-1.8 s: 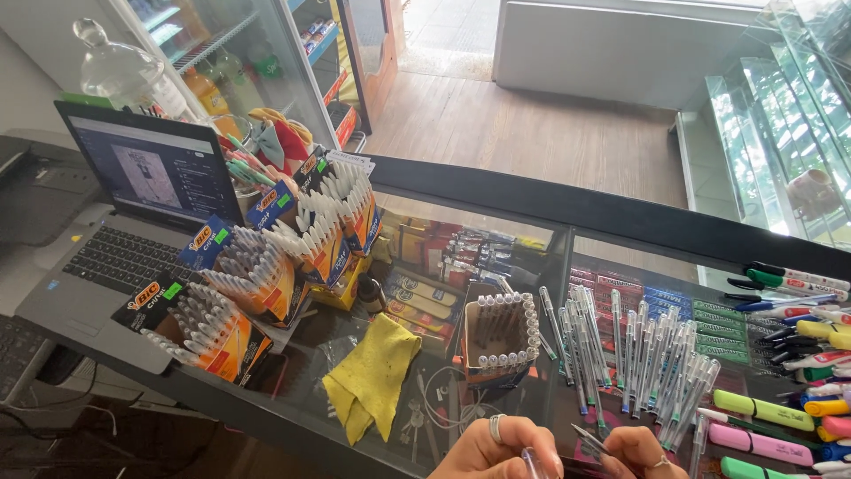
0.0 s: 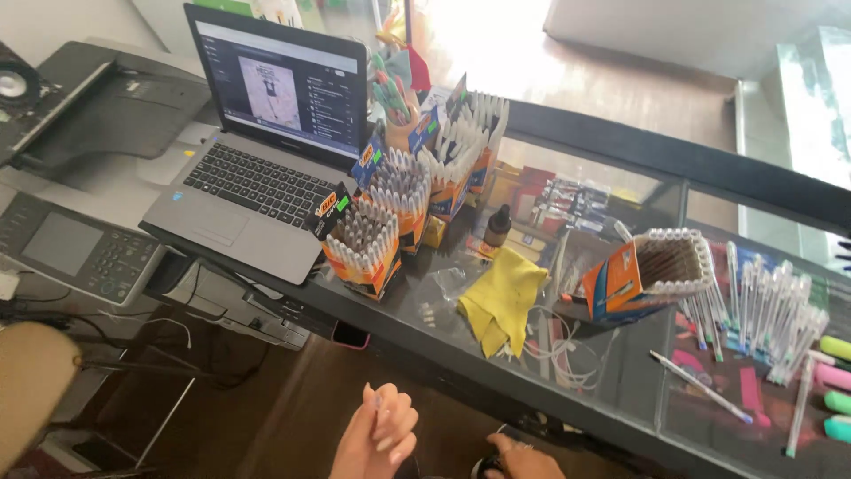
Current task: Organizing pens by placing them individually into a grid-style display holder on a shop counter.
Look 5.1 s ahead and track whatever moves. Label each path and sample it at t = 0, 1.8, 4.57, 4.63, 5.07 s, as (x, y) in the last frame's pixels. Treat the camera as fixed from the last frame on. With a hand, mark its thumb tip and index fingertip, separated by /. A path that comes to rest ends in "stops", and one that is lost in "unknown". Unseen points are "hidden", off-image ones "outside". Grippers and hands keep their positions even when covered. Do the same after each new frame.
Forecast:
right hand: (485, 470)/(487, 444) (531, 349)/(539, 336) unknown

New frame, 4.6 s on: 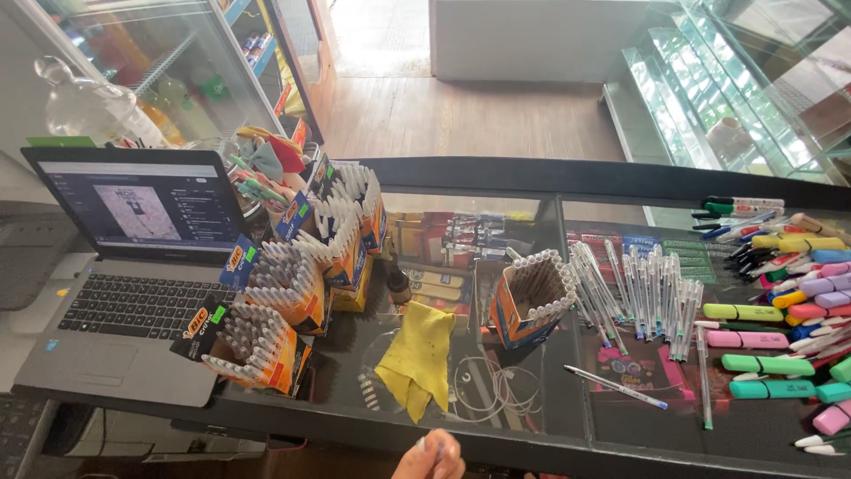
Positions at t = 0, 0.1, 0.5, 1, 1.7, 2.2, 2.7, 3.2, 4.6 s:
clear pen cap: hidden hidden (497, 411) (582, 424) (647, 404) (654, 400) (654, 394) (654, 393) (648, 390)
thin black pen with red end: hidden hidden hidden (676, 461) (736, 408) (720, 406) (709, 402) (709, 397) (701, 396)
left hand: (431, 434)/(451, 451) (440, 427)/(465, 439) (488, 400)/(523, 392) (553, 408)/(590, 411) (619, 386)/(653, 390) (626, 383)/(660, 386) (628, 379)/(657, 381) (628, 379)/(658, 380) (620, 375)/(650, 377)

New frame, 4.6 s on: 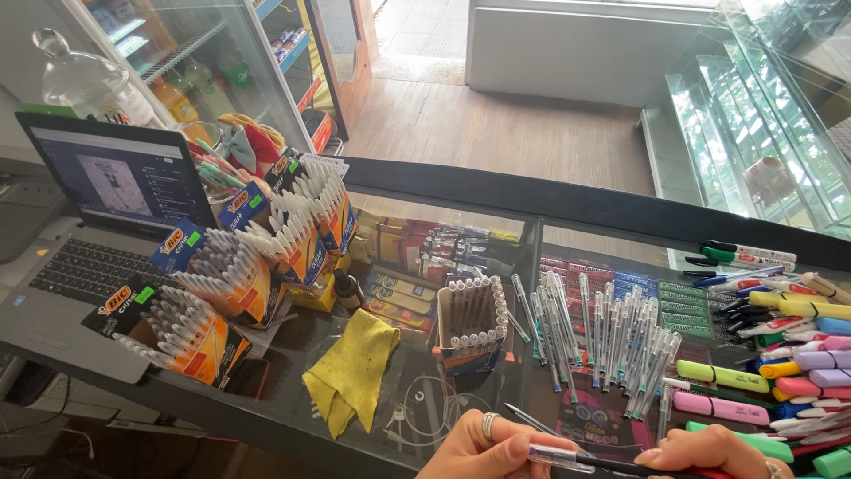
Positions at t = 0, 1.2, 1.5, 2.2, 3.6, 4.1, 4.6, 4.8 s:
clear pen cap: (558, 456) (560, 458) (560, 460) (560, 462) (544, 442) (531, 462) outside outside
thin black pen with red end: (642, 470) (643, 468) (642, 471) (638, 474) hidden hidden (623, 464) outside
left hand: (529, 434)/(568, 441) (530, 436)/(569, 442) (531, 438)/(569, 442) (531, 439)/(569, 444) (519, 428)/(536, 438) (492, 466)/(518, 463) (485, 470)/(519, 472) (490, 457)/(529, 468)
right hand: outside/(657, 445) (650, 478)/(648, 451) outside/(648, 450) outside/(656, 448) unknown

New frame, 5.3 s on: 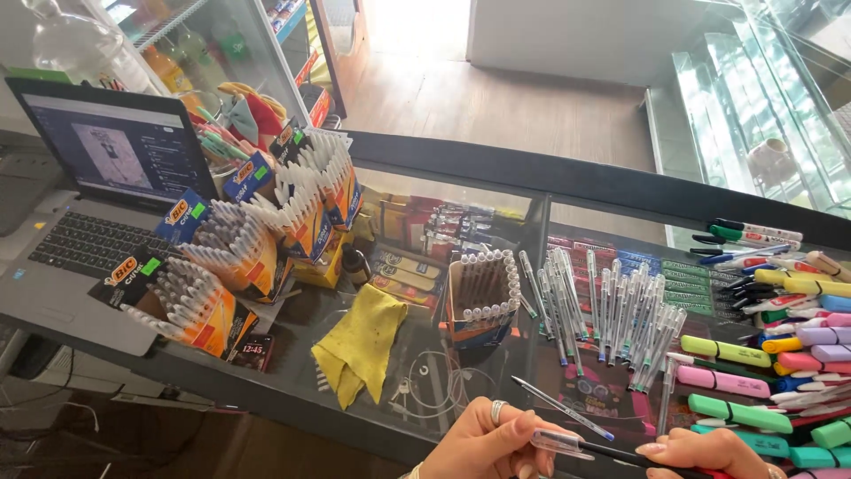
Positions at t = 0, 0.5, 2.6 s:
thin black pen with red end: (641, 460) (615, 452) (622, 425)
right hand: (653, 474)/(636, 442) (648, 460)/(622, 452) (635, 412)/(614, 421)

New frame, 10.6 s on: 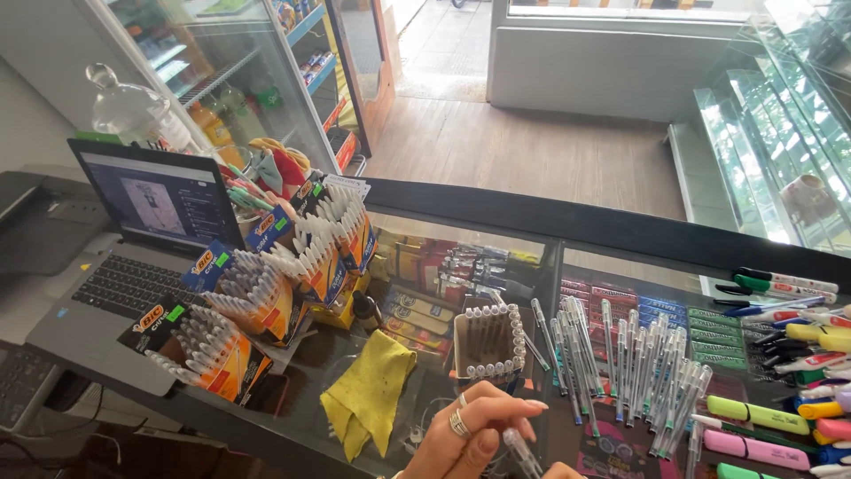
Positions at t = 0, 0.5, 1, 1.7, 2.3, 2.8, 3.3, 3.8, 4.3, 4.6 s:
clear ballpoint pen with blue end: (528, 463) (501, 444) (455, 318) (463, 326) hidden hidden hidden hidden hidden hidden
clear pen cap: (516, 443) (479, 420) (439, 302) (461, 308) hidden hidden hidden hidden hidden hidden
left hand: (492, 422)/(537, 404) (504, 437)/(496, 377) (451, 308)/(441, 289) (472, 319)/(464, 299) (479, 327)/(472, 293) (465, 312)/(472, 307) (415, 327)/(435, 309) (409, 367)/(430, 356) (463, 384)/(454, 346) (471, 374)/(465, 349)

